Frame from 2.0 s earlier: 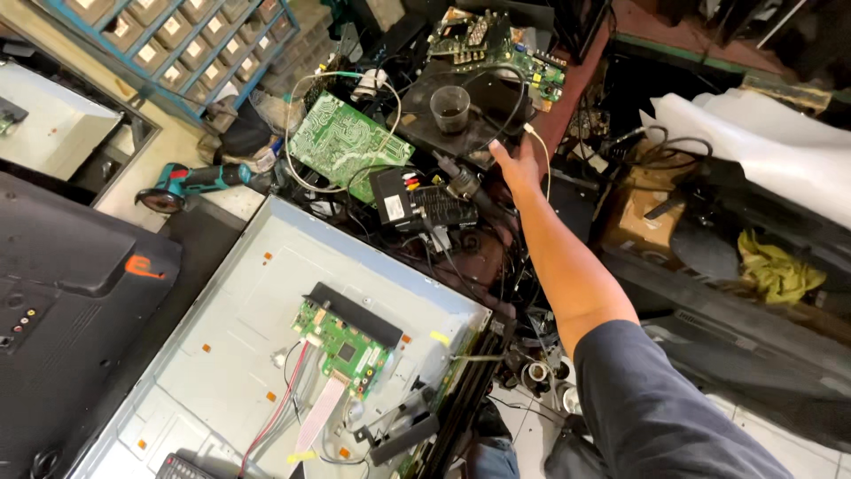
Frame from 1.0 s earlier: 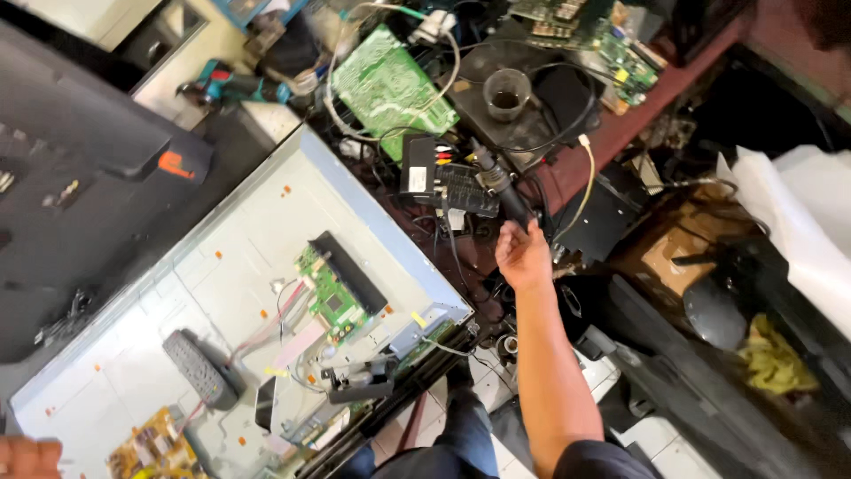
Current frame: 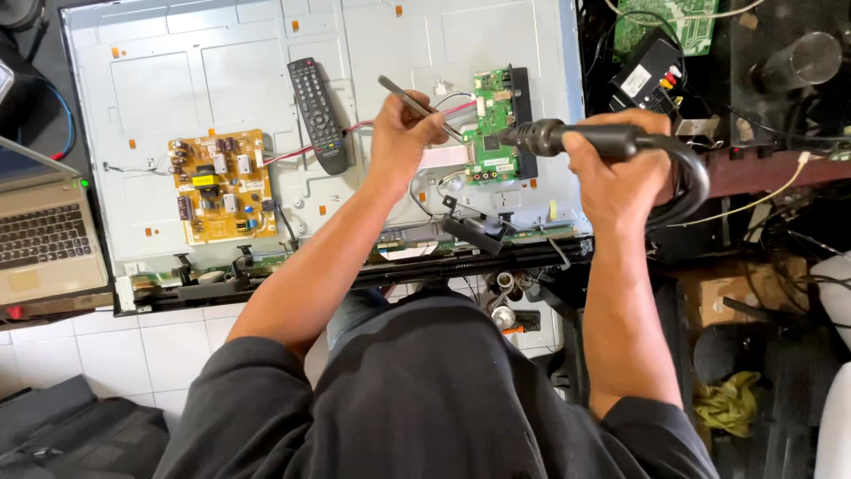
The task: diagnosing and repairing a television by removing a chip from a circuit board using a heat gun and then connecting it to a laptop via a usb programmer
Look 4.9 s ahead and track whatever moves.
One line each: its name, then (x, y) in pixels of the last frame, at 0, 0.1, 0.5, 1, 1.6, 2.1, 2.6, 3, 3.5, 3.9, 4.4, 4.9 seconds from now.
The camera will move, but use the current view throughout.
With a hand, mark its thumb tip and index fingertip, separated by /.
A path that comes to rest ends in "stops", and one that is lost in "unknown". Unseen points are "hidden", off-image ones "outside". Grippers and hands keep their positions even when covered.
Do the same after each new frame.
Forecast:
black hot air gun: (582, 140) (547, 129) (539, 121) (633, 148) (689, 161) (552, 111) (491, 162) (450, 167) (500, 146) (519, 129) (567, 202) (552, 267)
metal tweezers: (419, 108) (427, 111) (439, 99) (448, 91) (516, 165) hidden hidden hidden (445, 153) (471, 148) (496, 189) (435, 175)
left hand: (433, 111)/(424, 102) (450, 122)/(438, 109) (457, 105)/(453, 100) (470, 95)/(462, 93) (531, 161)/(523, 180) (539, 120)/(524, 117) (475, 166)/(469, 166) (438, 177)/(419, 183) (481, 165)/(455, 175) (509, 146)/(481, 158) (535, 196)/(514, 208) (439, 133)/(441, 160)
right hand: (579, 131)/(611, 118) (553, 122)/(573, 116) (561, 103)/(594, 99) (597, 136)/(631, 124) (645, 173)/(669, 162) (551, 297)/(565, 252) (742, 161)/(741, 165) (777, 153)/(754, 159) (768, 172)/(740, 169) (575, 328)/(526, 290) (535, 217)/(562, 183) (555, 244)/(568, 240)

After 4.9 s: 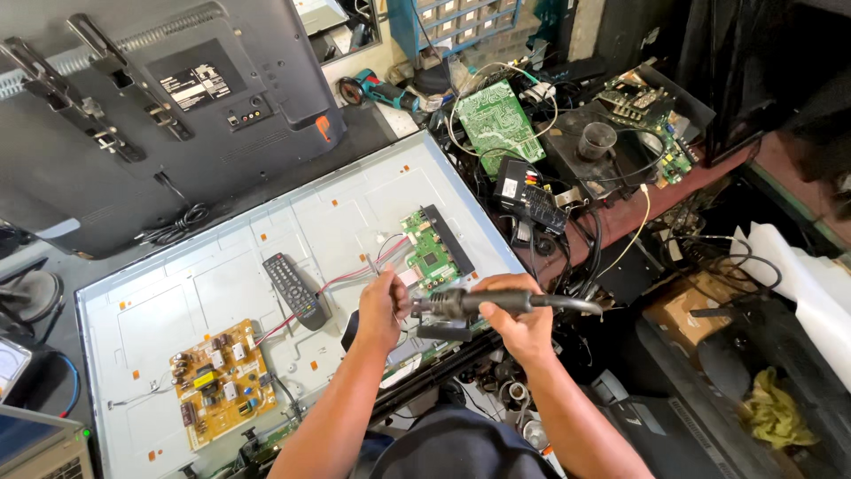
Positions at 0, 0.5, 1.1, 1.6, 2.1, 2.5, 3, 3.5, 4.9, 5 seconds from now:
black hot air gun: (479, 302) (470, 306) (467, 281) (437, 240) (443, 235) (443, 232) (442, 232) (445, 234) stops
metal tweezers: (395, 295) (375, 283) (372, 270) (341, 317) (379, 388) (388, 403) (352, 343) (380, 262) (401, 239) (402, 239)
left hand: (387, 266)/(395, 283) (387, 284)/(386, 294) (378, 275)/(387, 274) (353, 334)/(358, 334) (380, 385)/(389, 388) (403, 426)/(405, 406) (375, 346)/(374, 337) (394, 263)/(393, 261) (401, 250)/(408, 247) (402, 250)/(408, 247)
right hand: (487, 297)/(494, 290) (478, 308)/(480, 297) (473, 280)/(477, 274) (433, 240)/(448, 232) (438, 230)/(454, 225) (435, 227)/(453, 221) (435, 228)/(452, 223) (440, 230)/(456, 225) stops

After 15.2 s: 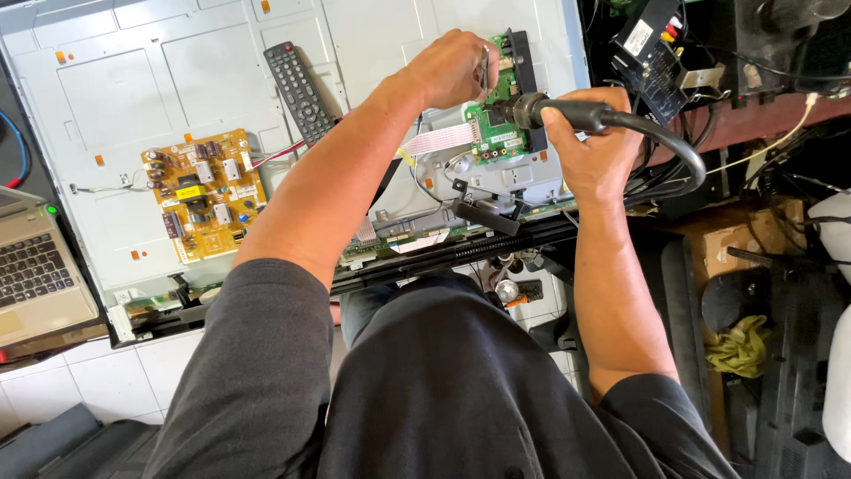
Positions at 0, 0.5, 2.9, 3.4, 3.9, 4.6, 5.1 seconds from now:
black hot air gun: (558, 113) (764, 163) hidden hidden hidden hidden hidden
metal tweezers: (484, 72) (401, 77) (83, 260) (154, 209) (132, 158) (141, 154) (141, 154)
pink plastic chair: hidden (330, 409) (330, 409) (330, 409) (330, 409) (330, 409) (336, 356)
left hand: (479, 94)/(489, 94) (456, 101)/(456, 98) (93, 267)/(79, 262) (145, 249)/(142, 235) (76, 405)/(73, 392) (203, 446)/(205, 434) (225, 359)/(230, 349)
right hand: (551, 111)/(571, 103) (820, 189)/(814, 183) (593, 140)/(587, 130) (94, 228)/(101, 211) (115, 184)/(102, 178) (150, 274)/(147, 258) unknown

